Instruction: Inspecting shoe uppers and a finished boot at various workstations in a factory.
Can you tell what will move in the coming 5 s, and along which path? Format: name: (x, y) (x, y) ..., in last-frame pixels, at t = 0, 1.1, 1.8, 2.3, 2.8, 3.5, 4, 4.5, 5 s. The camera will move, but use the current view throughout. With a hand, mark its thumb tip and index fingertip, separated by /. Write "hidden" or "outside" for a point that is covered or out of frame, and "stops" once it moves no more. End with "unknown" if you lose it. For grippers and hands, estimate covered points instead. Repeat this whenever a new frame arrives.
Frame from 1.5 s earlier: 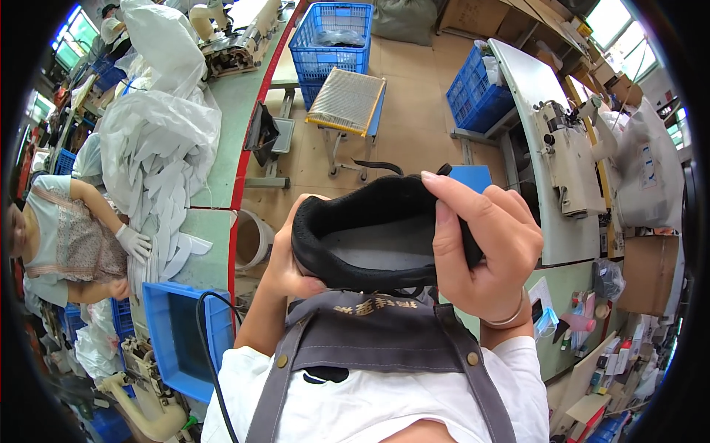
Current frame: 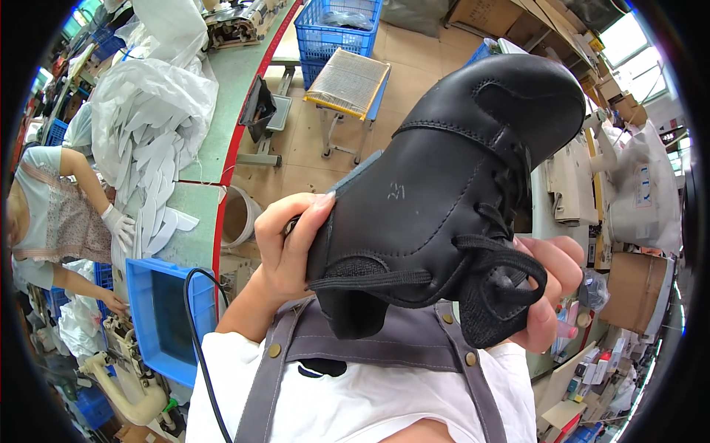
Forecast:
black lace-up leather shoe: (444, 199) (415, 164) (350, 145) (357, 172) (371, 167) (298, 154) (244, 176) (213, 224) (239, 192)
flat black leather upper piece: (355, 174) hidden hidden (331, 245) (299, 253) hidden hidden hidden hidden
left hand: (345, 234)/(322, 197) (322, 219)/(296, 183) (357, 244)/(318, 185) (328, 225)/(300, 177) (289, 211)/(288, 186) (301, 265)/(297, 254) (279, 297)/(275, 288) (279, 287)/(271, 282) (282, 256)/(270, 250)
right hand: (489, 303)/(530, 307) (413, 279)/(460, 233) (349, 211)/(336, 163) (351, 218)/(362, 180) (391, 206)/(386, 152) (358, 262)/(345, 258) (324, 277)/(318, 277) (278, 272)/(265, 270) (311, 236)/(295, 223)

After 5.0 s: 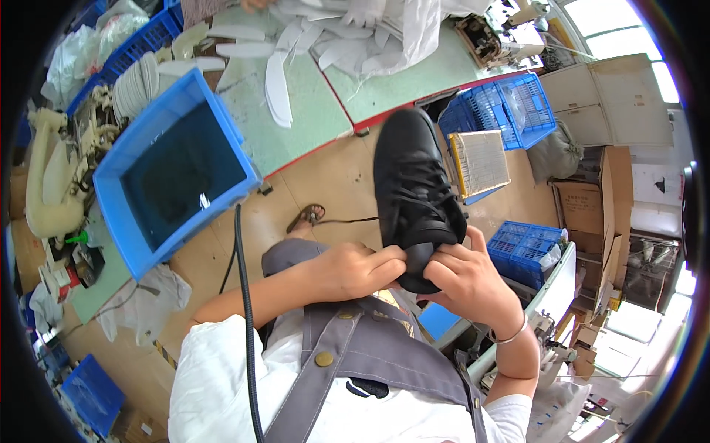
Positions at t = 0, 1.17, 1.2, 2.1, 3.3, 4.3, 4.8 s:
black lace-up leather shoe: (416, 194) (425, 401) (423, 401) hidden (404, 398) (370, 373) (401, 371)
flat black leather upper piece: hidden (501, 260) (509, 243) (564, 211) (421, 352) (472, 378) (489, 362)
left hand: (390, 279)/(393, 270) (554, 240)/(546, 238) (564, 218)/(556, 214) (587, 195)/(582, 191) (397, 379)/(391, 388) (432, 392)/(423, 425) (469, 382)/outside
right hand: (430, 293)/(440, 280) (410, 382)/(414, 389) (406, 382)/(411, 388) (508, 281)/(508, 277) (446, 245)/(431, 242) (388, 309)/(355, 315) (365, 284)/(339, 292)

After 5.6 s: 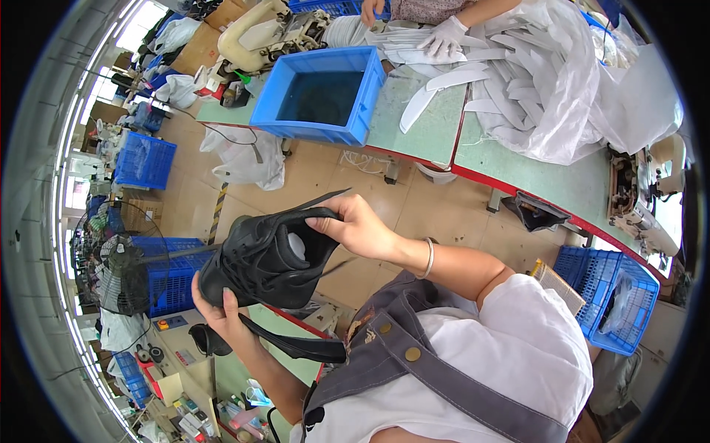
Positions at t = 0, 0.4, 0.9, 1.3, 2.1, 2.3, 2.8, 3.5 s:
black lace-up leather shoe: (266, 260) (294, 233) (301, 207) (297, 214) (293, 289) (292, 283) (278, 273) (268, 253)
flat black leather upper piece: (297, 344) (306, 330) (286, 316) (287, 319) (299, 398) (299, 394) (304, 375) (299, 348)
left hand: (227, 290)/(197, 273) (259, 255)/(258, 240) (266, 229)/(305, 222) (266, 240)/(295, 238) (242, 290)/(270, 271) (240, 290)/(268, 271) (242, 310)/(266, 292) (259, 343)/(280, 330)
right hand: (312, 219)/(305, 217) (321, 221)/(314, 226) (323, 200)/(322, 209) (325, 226)/(329, 211) (349, 288)/(343, 280) (351, 284)/(345, 277) (340, 278)/(333, 273) (332, 260)/(320, 256)

